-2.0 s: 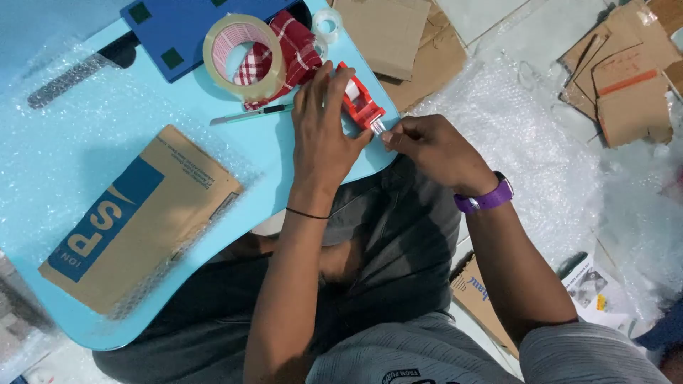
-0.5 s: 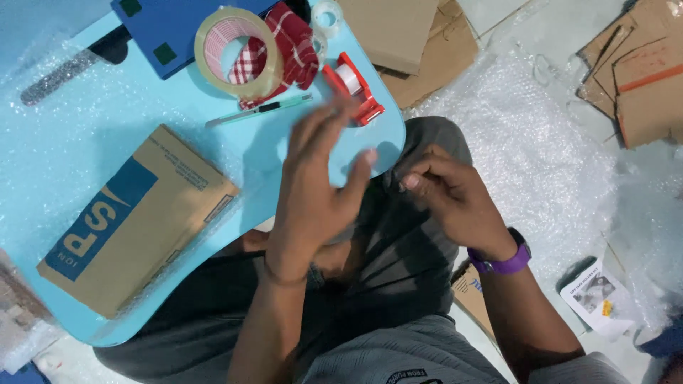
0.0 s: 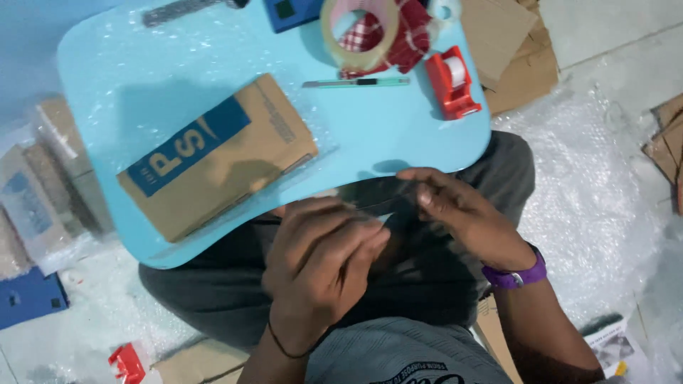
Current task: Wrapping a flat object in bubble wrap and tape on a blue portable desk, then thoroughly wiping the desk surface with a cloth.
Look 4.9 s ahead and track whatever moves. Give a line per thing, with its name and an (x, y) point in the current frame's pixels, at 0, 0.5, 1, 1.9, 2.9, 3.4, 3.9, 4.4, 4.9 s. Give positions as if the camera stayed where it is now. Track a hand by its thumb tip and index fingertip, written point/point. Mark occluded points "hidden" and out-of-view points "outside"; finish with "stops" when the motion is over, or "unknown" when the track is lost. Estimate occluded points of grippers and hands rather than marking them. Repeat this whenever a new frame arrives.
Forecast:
flat cardboard package with blue print: (218, 158) (218, 158) (218, 158) (203, 161) (208, 159) (206, 157) (216, 160) (258, 226) (232, 248)
clear bubble wrap sheet: (192, 112) (192, 112) (192, 112) (181, 119) (187, 118) (183, 115) (189, 116) (217, 168) (200, 181)
strip of clear tape: (397, 211) (320, 254) (353, 226) (216, 193) (216, 181) (217, 174) hidden hidden hidden
left hand: (381, 231)/(373, 223) (296, 277)/(292, 268) (252, 237)/(213, 213) (209, 209)/(198, 211) (206, 208)/(197, 211) (201, 208)/(187, 205) (193, 202)/(195, 185) (210, 246)/(203, 215) (100, 248)/(105, 222)
right hand: (421, 194)/(400, 180) (339, 257)/(346, 251) (358, 228)/(366, 222) (229, 208)/(224, 192) (220, 179)/(212, 167) (219, 168)/(209, 155) (233, 233)/(217, 181) (269, 254)/(259, 240) (244, 249)/(225, 235)

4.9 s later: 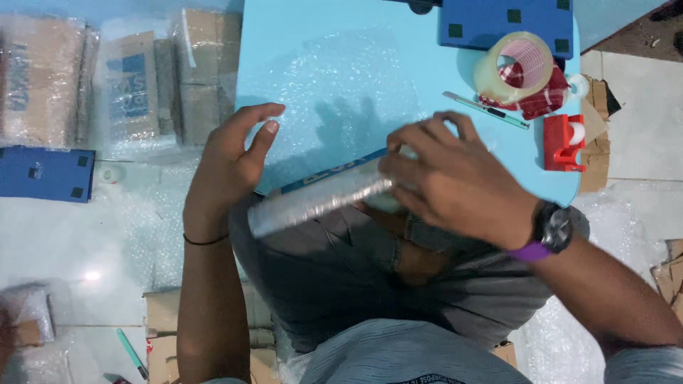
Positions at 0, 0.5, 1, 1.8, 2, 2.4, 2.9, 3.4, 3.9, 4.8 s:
flat cardboard package with blue print: (341, 190) (320, 164) (315, 126) (331, 140) (335, 170) (330, 145) (321, 91) (328, 98) (347, 118) (349, 148)
clear bubble wrap sheet: (336, 123) (314, 112) (309, 115) (326, 123) (330, 149) (330, 142) (321, 92) (328, 98) (347, 118) (350, 144)
left hand: (273, 129)/(280, 111) (238, 134)/(243, 113) (282, 160)/(260, 121) (318, 189)/(307, 137) (324, 216)/(313, 165) (249, 146)/(246, 117) (317, 146)/(312, 104) (307, 139)/(318, 116) (299, 134)/(309, 103) (305, 160)/(295, 135)
right hand: (396, 187)/(388, 168) (378, 145)/(355, 110) (338, 91)/(325, 57) (370, 190)/(360, 126) (395, 206)/(380, 162) (400, 158)/(383, 112) (379, 67)/(370, 36) (369, 145)/(360, 113) (404, 120)/(389, 100) (354, 148)/(359, 122)

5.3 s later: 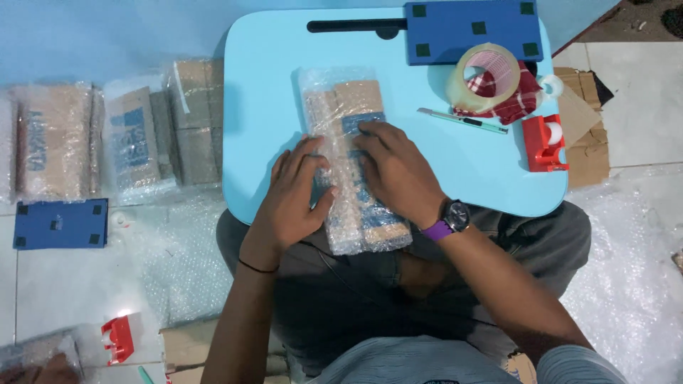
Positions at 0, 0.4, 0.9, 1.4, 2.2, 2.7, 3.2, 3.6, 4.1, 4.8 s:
flat cardboard package with blue print: (356, 165) (365, 164) (380, 166) (375, 160) (368, 157) stops
clear bubble wrap sheet: (354, 161) (364, 160) (378, 160) (373, 155) (366, 153) stops
red tape dispenser: (545, 143) (545, 143) (542, 145) (420, 168) (358, 183) (360, 181) (363, 177) (362, 178) (360, 181) (359, 185)
left hand: (336, 188)/(330, 168) (351, 190)/(351, 161) (368, 193)/(363, 152) (362, 192)/(348, 141) (373, 200)/(365, 166) (372, 197)/(360, 163) (354, 183)/(362, 158) (342, 182)/(359, 158) (337, 184)/(357, 160) (367, 197)/(358, 169)
right hand: (367, 160)/(356, 140) (370, 172)/(366, 141) (533, 171)/(555, 166) (440, 202)/(447, 179) (378, 179)/(382, 175) (381, 179)/(376, 159) (382, 188)/(369, 163) (384, 190)/(368, 166) (378, 188)/(367, 184) (377, 178)/(375, 182)

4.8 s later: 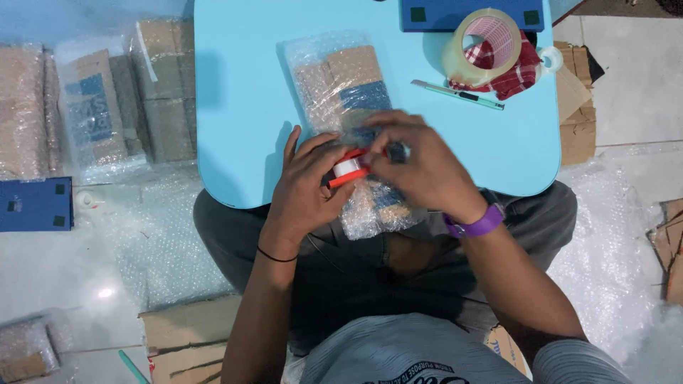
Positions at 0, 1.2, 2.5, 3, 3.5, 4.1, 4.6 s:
flat cardboard package with blue print: (357, 137) (361, 137) (349, 140) (351, 139) (364, 141) (366, 150) (364, 158)
clear bubble wrap sheet: (355, 132) (359, 133) (347, 136) (349, 135) (362, 137) (363, 146) (362, 154)
red tape dispenser: (352, 167) (358, 165) (251, 133) stops
strip of clear tape: hidden (401, 147) (333, 119) (340, 114) hidden hidden hidden
left hand: (360, 180)/(351, 149) (361, 182)/(357, 147) (344, 163)/(332, 123) (343, 157)/(330, 121) (319, 111)/(313, 70) (328, 103)/(308, 50) (333, 244)/(323, 192)
right hand: (373, 160)/(370, 164) (414, 135)/(421, 141) (343, 118)/(348, 119) (351, 113)/(375, 97) (374, 119)/(369, 113) (351, 122)/(347, 91) (374, 283)/(380, 205)

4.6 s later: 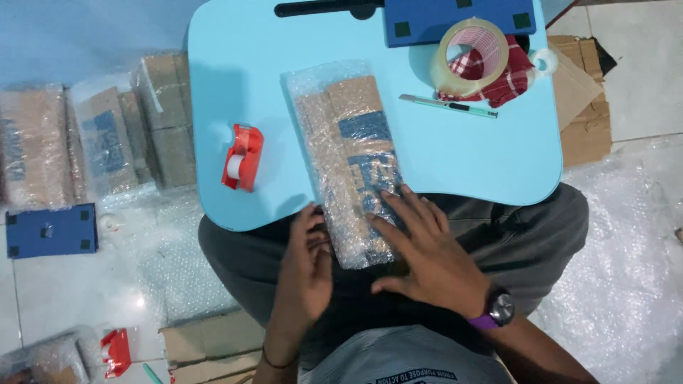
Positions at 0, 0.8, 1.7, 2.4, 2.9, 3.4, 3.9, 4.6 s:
flat cardboard package with blue print: (350, 171) (351, 179) (322, 173) (322, 173) (322, 173) (322, 173) (322, 173) (323, 165)
clear bubble wrap sheet: (348, 166) (349, 174) (320, 168) (320, 168) (320, 168) (320, 168) (320, 168) (322, 161)
red tape dispenser: (242, 157) (242, 157) (252, 181) (266, 204) (278, 210) (246, 176) (238, 179) (238, 179)
strip of clear tape: hidden hidden hidden (296, 179) (317, 188) (347, 187) (340, 193) (330, 199)
left hand: (326, 257)/(312, 206) (292, 258)/(275, 220) (262, 197)/(224, 171) (272, 225)/(253, 207) (282, 227)/(252, 208) (259, 191)/(219, 162) (319, 216)/(302, 187) (341, 219)/(320, 174)
right hand: (370, 293)/(369, 215) (401, 265)/(377, 224) (262, 183)/(260, 168) (307, 188)/(316, 187) (321, 195)/(321, 195) (362, 184)/(360, 191) (348, 193)/(358, 201) (335, 202)/(353, 206)

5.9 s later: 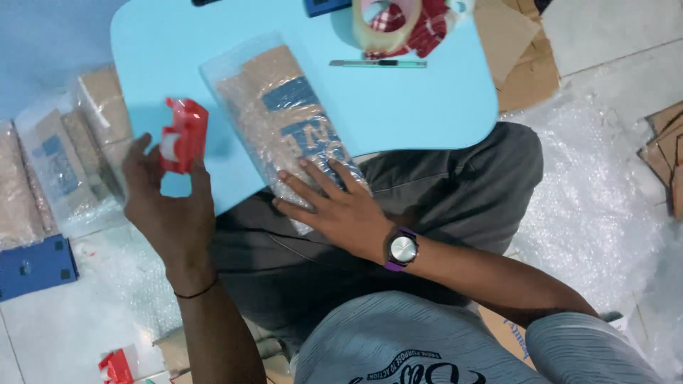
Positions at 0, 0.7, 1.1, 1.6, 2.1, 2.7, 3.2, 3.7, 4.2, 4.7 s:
flat cardboard package with blue print: (292, 137) (310, 143) (327, 155) (281, 170) (268, 161) (296, 155) (282, 158) stops
clear bubble wrap sheet: (290, 133) (310, 140) (327, 153) (276, 172) (263, 163) (287, 153) (257, 152) (265, 155) (275, 153) (275, 153)
red tape dispenser: (184, 135) (474, 139) stops
green utility knife: (378, 63) (378, 63) (378, 63) (378, 63) (378, 63) (366, 79) (286, 53) (259, 26) (240, 29) (241, 34)
left hand: (199, 166)/(148, 134) (453, 167)/(478, 111) (209, 195)/(189, 164) (202, 212)/(213, 196) (175, 160)/(196, 156) (216, 101)/(179, 77) (189, 128)/(157, 110) (187, 44)/(204, 42) (216, 59)/(215, 53) (217, 57)/(218, 52)
right hand: (309, 212)/(279, 197) (319, 227)/(295, 194) (396, 178)/(399, 133) (388, 139)/(382, 116) (398, 87)/(385, 75) (370, 81)/(374, 81) (279, 55)/(274, 39) (255, 28)/(244, 20) (230, 22)/(224, 24) (232, 32)/(228, 31)

